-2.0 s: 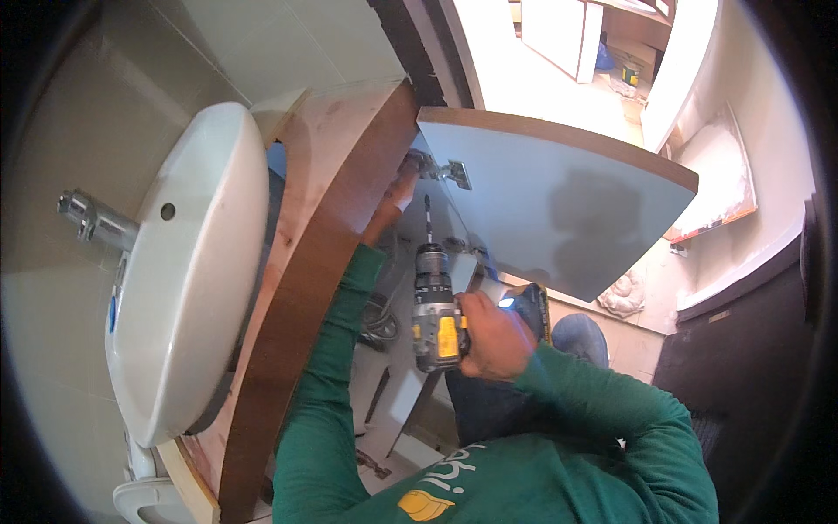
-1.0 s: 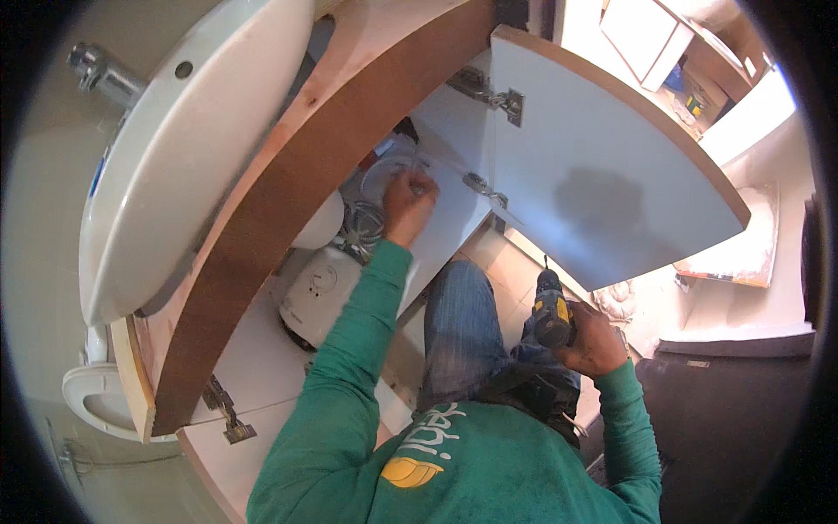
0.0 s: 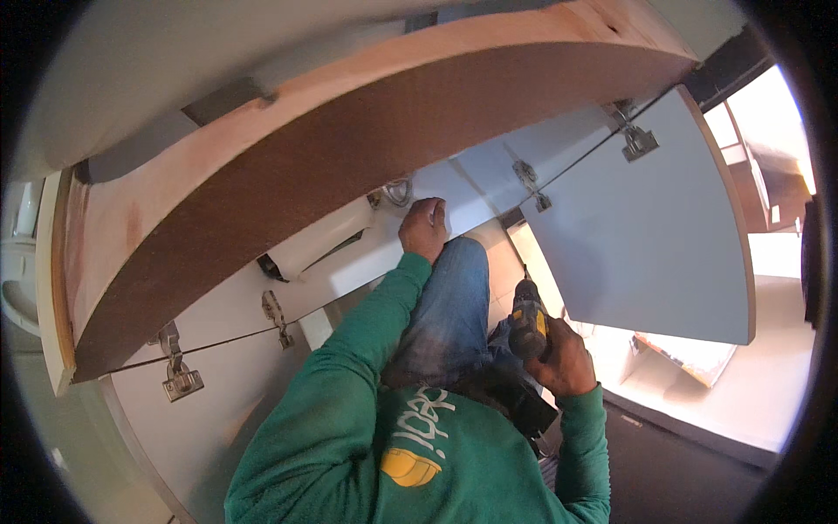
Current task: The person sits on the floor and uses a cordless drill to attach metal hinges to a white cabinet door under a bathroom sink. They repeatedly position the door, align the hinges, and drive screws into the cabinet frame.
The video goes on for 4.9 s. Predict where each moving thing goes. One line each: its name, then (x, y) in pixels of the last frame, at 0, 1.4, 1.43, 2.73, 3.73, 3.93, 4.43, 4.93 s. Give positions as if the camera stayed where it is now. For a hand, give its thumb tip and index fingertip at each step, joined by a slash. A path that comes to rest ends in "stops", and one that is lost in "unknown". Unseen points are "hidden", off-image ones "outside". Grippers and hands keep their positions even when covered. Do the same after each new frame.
yellow and black cordless drill: (528, 321) (512, 317) (512, 318) (490, 284) (484, 262) (478, 229) (477, 212) (476, 209)
left hand: (441, 209)/(438, 203) (517, 214)/(512, 185) (517, 211)/(510, 179) (503, 187)/(503, 179) (498, 193)/(497, 202) (482, 223)/(480, 221) (484, 219)/(476, 207) (483, 217)/(477, 205)
right hand: (535, 356)/(540, 319) (515, 355)/(531, 318) (516, 357)/(531, 319) (502, 325)/(515, 291) (493, 303)/(511, 273) (476, 278)/(497, 247) (471, 256)/(492, 235) (470, 254)/(492, 235)

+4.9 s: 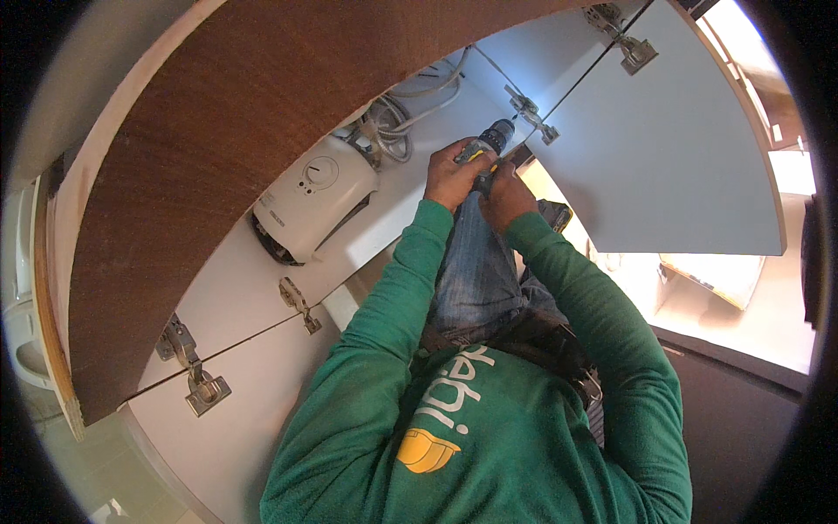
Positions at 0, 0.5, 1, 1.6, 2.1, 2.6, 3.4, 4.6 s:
yellow and black cordless drill: (483, 151) (481, 144) (475, 149) (478, 148) (478, 148) (480, 147) (473, 147) (514, 221)
left hand: (493, 156)/(483, 146) (488, 151)/(473, 138) (483, 158)/(472, 144) (484, 159)/(472, 142) (485, 160)/(472, 141) (486, 157)/(474, 140) (482, 151)/(472, 140) (518, 100)/(506, 96)
right hand: (486, 198)/(505, 175) (468, 192)/(496, 168) (466, 197)/(493, 175) (467, 196)/(494, 175) (468, 198)/(495, 173) (466, 194)/(495, 170) (455, 193)/(484, 174) (461, 179)/(475, 175)

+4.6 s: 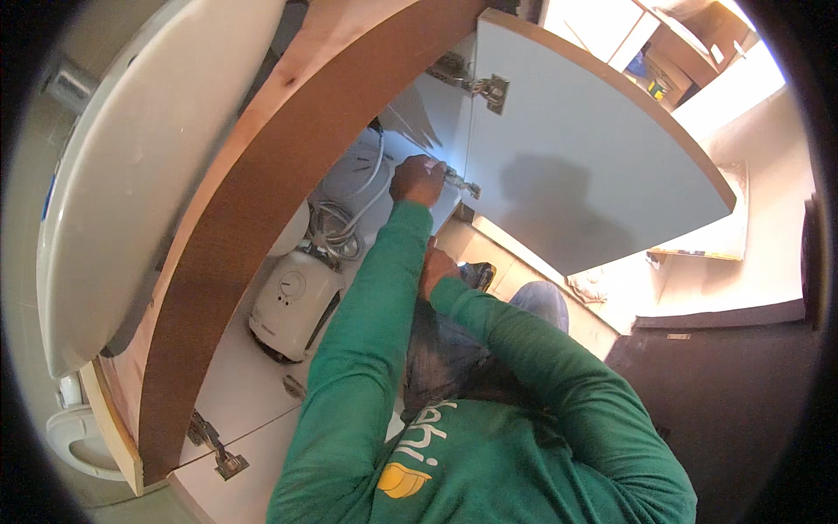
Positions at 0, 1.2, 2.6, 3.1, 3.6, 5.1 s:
yellow and black cordless drill: (477, 275) (467, 277) (455, 293) (471, 301) (497, 293) (498, 281)
left hand: (439, 167)/(430, 165) (441, 170)/(434, 179) (385, 243)/(379, 237) (396, 247)/(388, 240) (424, 167)/(416, 160) (462, 185)/(452, 170)
right hand: (416, 253)/(430, 244) (409, 267)/(424, 254) (478, 316)/(477, 286) (495, 327)/(486, 291) (505, 322)/(506, 281) (498, 310)/(502, 277)

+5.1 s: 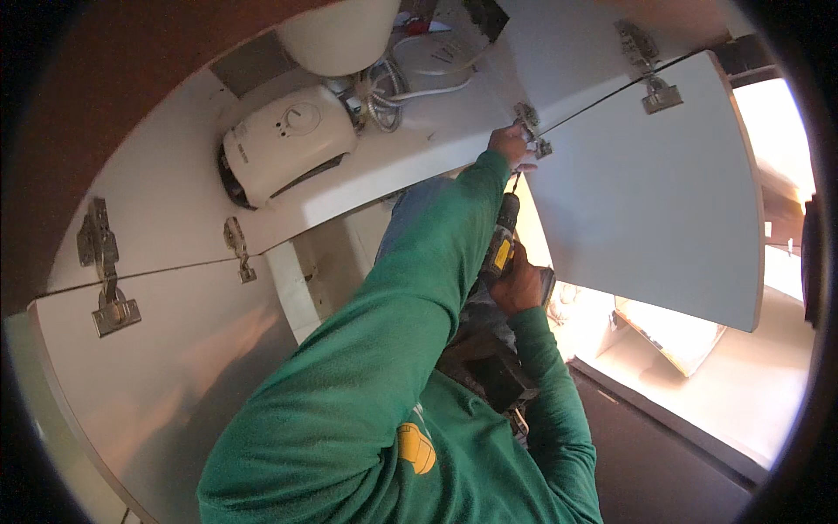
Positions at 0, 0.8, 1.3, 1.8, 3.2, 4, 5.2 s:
yellow and black cordless drill: (503, 242) (479, 212) (475, 180) (467, 151) (459, 147) (461, 143) (470, 122)
left hand: (521, 138)/(517, 120) (484, 132)/(483, 139) (451, 121)/(444, 128) (469, 151)/(442, 152) (465, 151)/(435, 148) (466, 146)/(439, 147) (469, 123)/(430, 123)
right hand: (487, 270)/(509, 242) (476, 253)/(495, 214) (463, 216)/(480, 193) (466, 185)/(487, 174) (462, 183)/(481, 174) (463, 181)/(483, 169) (448, 161)/(467, 158)

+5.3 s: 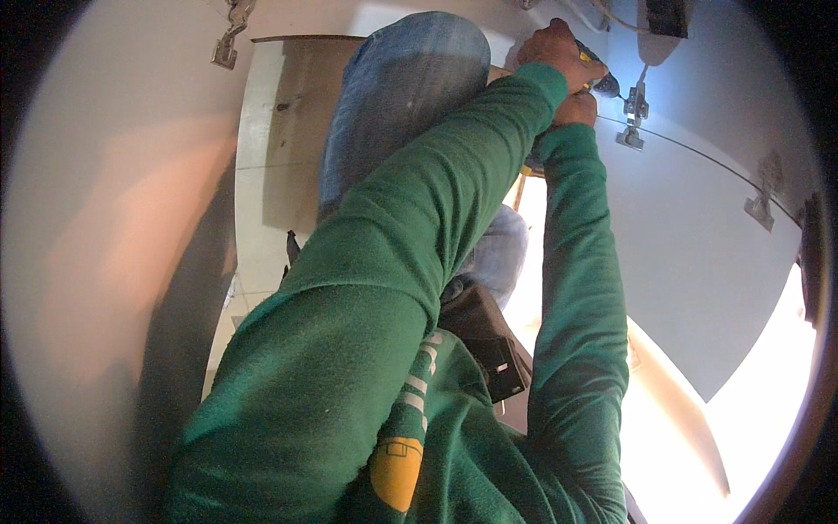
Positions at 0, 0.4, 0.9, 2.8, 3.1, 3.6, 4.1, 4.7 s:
left hand: (599, 74)/(556, 40) (599, 81)/(557, 49) (592, 79)/(558, 51) (598, 83)/(565, 53) (598, 86)/(566, 55) (599, 84)/(562, 52) (602, 85)/(566, 55) (603, 83)/(570, 55)
right hand: (544, 80)/(556, 92) (537, 91)/(554, 99) (538, 96)/(555, 101) (543, 99)/(556, 103) (546, 102)/(560, 105) (541, 96)/(553, 97) (549, 101)/(561, 101) (548, 101)/(559, 99)

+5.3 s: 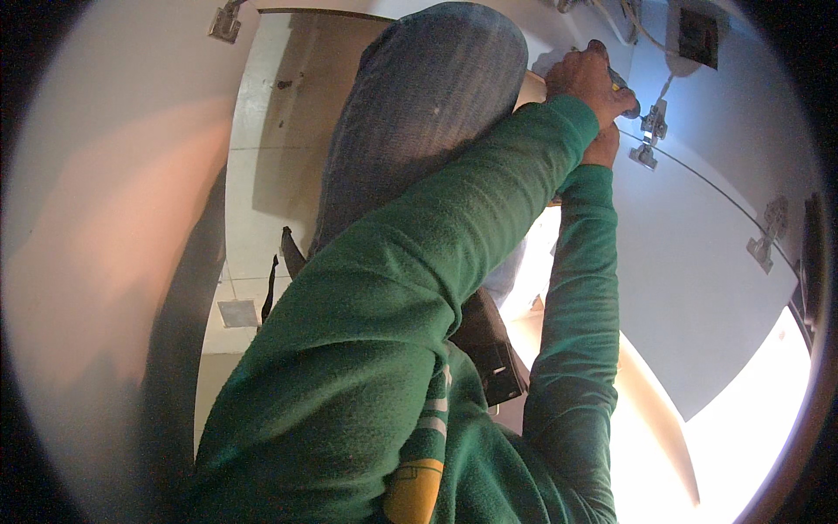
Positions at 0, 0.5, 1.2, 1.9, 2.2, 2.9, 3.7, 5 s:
yellow and black cordless drill: (619, 86) (619, 79) (623, 81) (626, 81) (629, 79) (642, 86) (642, 93) (634, 95)
left hand: (625, 103)/(595, 67) (626, 87)/(591, 45) (627, 93)/(592, 50) (629, 92)/(598, 51) (634, 95)/(605, 51) (644, 96)/(616, 50) (638, 92)/(610, 54) (638, 76)/(617, 57)
right hand: (566, 106)/(578, 104) (563, 88)/(575, 96) (568, 99)/(581, 96) (567, 96)/(579, 103) (574, 91)/(583, 98) (580, 75)/(590, 85) (578, 85)/(590, 99) (565, 96)/(583, 106)

